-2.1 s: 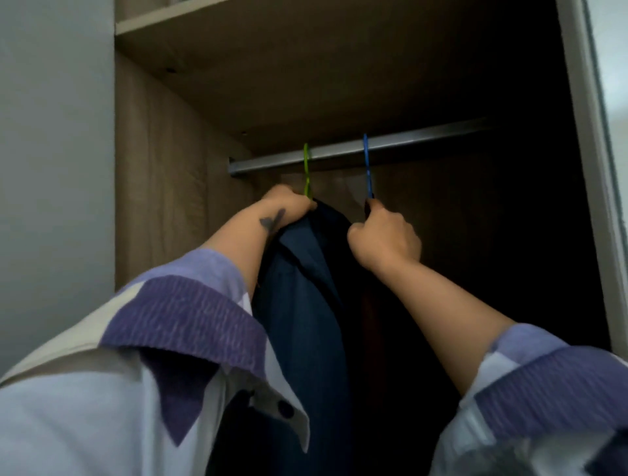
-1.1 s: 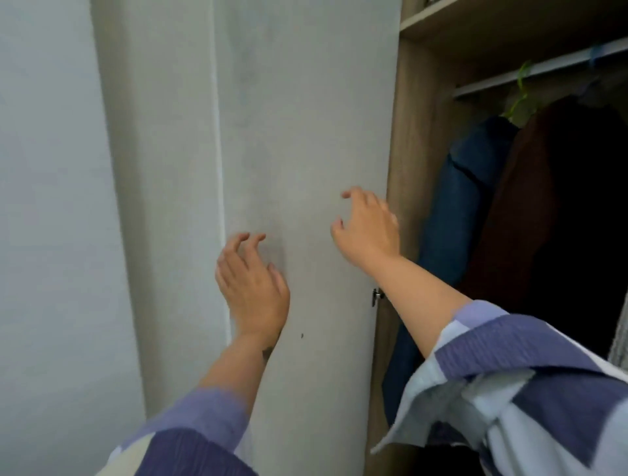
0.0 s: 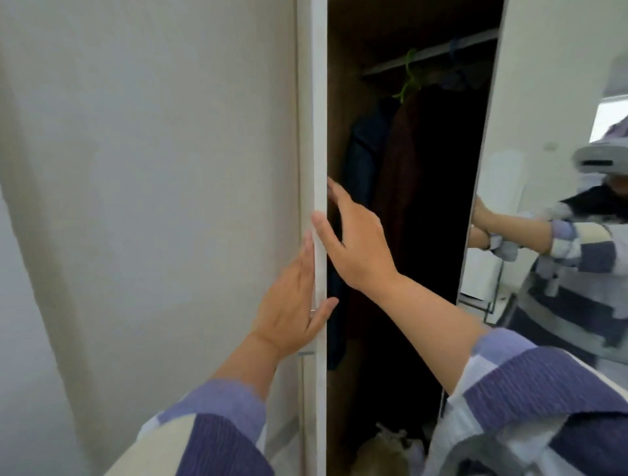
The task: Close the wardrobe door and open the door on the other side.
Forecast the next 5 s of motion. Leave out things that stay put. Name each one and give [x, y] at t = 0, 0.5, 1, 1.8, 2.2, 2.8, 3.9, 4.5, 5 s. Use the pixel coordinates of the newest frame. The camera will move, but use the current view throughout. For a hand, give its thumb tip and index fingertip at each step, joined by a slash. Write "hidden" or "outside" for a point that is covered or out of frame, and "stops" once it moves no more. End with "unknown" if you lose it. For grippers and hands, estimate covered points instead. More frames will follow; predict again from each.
white wardrobe door: [316, 255] [364, 240] [370, 237] [410, 384] stops
left hand: [338, 290]/[312, 234] [442, 331]/[421, 245] [465, 321]/[440, 235] [488, 323]/[487, 260] outside outside unknown
right hand: [315, 209]/[329, 178] [499, 281]/[517, 237] [494, 309]/[516, 245] outside outside outside unknown

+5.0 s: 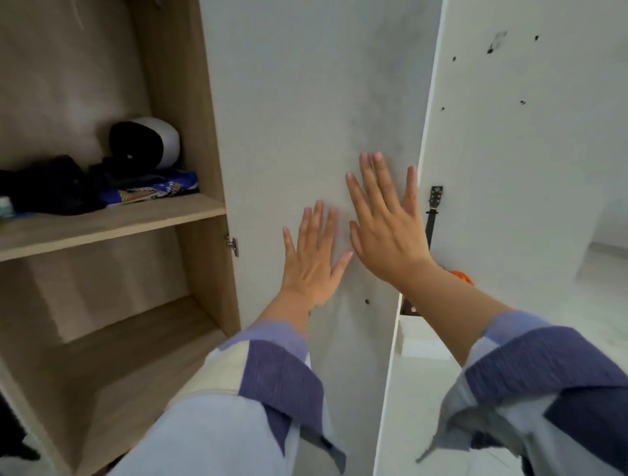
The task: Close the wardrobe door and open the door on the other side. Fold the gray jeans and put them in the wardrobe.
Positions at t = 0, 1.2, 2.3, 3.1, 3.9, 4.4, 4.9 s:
white wardrobe door: [329, 206] [345, 199] hidden hidden hidden hidden hidden
left hand: [348, 249]/[328, 209] [288, 225]/[278, 190] unknown
right hand: [355, 216]/[356, 170] [316, 233]/[309, 196] unknown

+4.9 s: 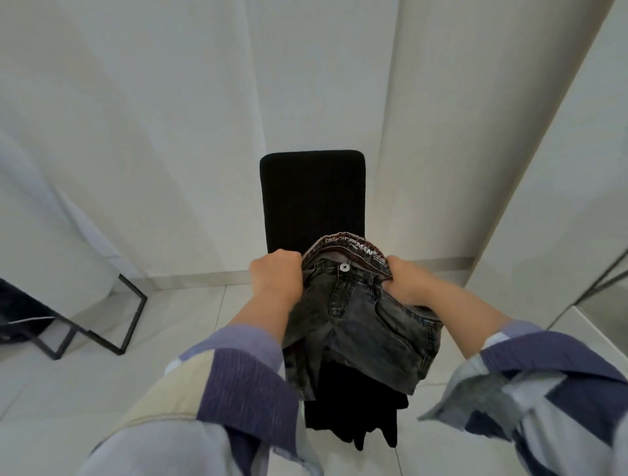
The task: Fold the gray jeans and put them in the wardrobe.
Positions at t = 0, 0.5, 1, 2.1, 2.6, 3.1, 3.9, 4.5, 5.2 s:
gray jeans: [353, 319] [432, 337] outside outside hidden outside [346, 208] [342, 162] [330, 274]
left hand: [295, 266]/[297, 264] [400, 257]/[383, 251] outside/[616, 147] unknown
right hand: [383, 280]/[383, 268] [438, 259]/[424, 253] [581, 167]/[525, 158] unknown

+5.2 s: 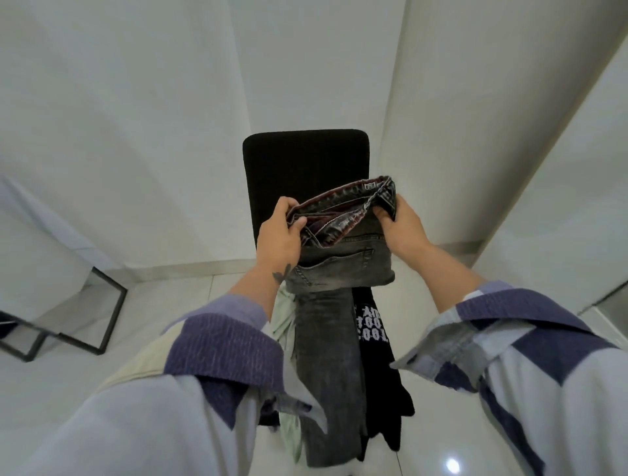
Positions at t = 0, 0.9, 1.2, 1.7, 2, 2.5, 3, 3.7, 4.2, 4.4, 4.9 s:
gray jeans: [332, 299] [326, 385] [325, 385] [327, 372] [329, 357] [332, 348] [329, 361] [338, 354] [334, 302] [341, 314] [332, 261]
left hand: [302, 215]/[300, 208] [300, 454]/[316, 436] [315, 444]/[317, 435] [322, 381]/[320, 358] [309, 317]/[310, 300] [313, 314]/[307, 291] [307, 315]/[306, 308] [300, 274]/[300, 267] [300, 228]/[304, 236] [302, 230]/[306, 233] [291, 165]/[298, 170]
right hand: [375, 205]/[376, 198] [369, 461]/[360, 448] outside/[346, 441] [348, 384]/[346, 347] [340, 308]/[337, 286] [331, 311]/[331, 287] [338, 313]/[340, 306] [361, 267]/[356, 265] [380, 222]/[370, 224] [381, 221]/[373, 223] [363, 164]/[354, 168]

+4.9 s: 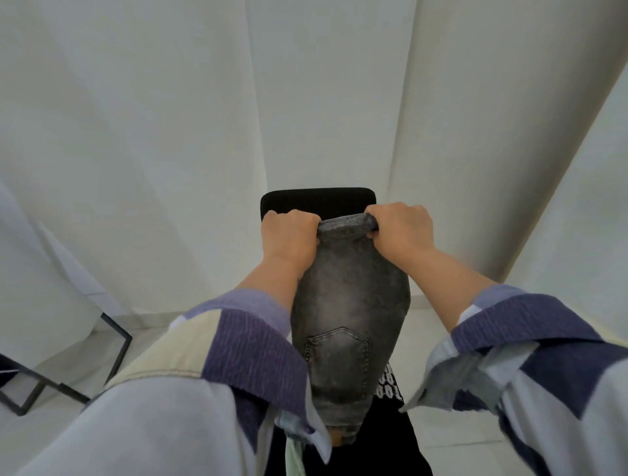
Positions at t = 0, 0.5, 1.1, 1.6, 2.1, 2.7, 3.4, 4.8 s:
gray jeans: [348, 309] [344, 295] [355, 442] [337, 404] [337, 414] [336, 413] [357, 372] hidden
left hand: [312, 222]/[317, 226] [322, 260]/[321, 259] [333, 444]/[322, 423] [316, 364]/[309, 334] [322, 377]/[310, 355] [309, 436]/[283, 442] [323, 365]/[306, 378] unknown
right hand: [376, 222]/[368, 225] [387, 254]/[375, 255] [377, 417]/[372, 407] [341, 359]/[341, 341] [335, 366]/[350, 345] [362, 406]/[385, 412] [388, 365]/[404, 392] unknown

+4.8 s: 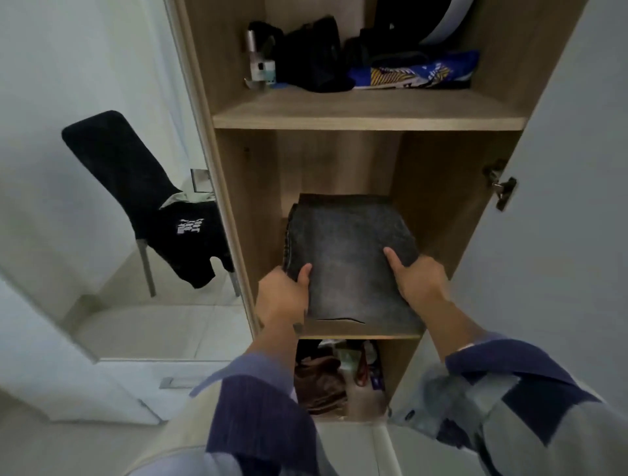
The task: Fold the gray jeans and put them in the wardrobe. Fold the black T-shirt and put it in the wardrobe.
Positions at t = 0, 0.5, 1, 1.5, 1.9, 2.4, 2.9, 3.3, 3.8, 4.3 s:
gray jeans: [351, 260] [352, 253] [351, 239] [354, 235] [354, 235] [354, 235] hidden hidden hidden hidden
left hand: [307, 262]/[292, 279] [326, 252]/[316, 264] [329, 241]/[316, 242] [327, 256]/[321, 239] [292, 303]/[281, 278] outside unknown
right hand: [388, 247]/[406, 272] [374, 247]/[385, 264] [372, 235]/[390, 239] [352, 253]/[359, 241] [333, 294]/[338, 273] outside unknown

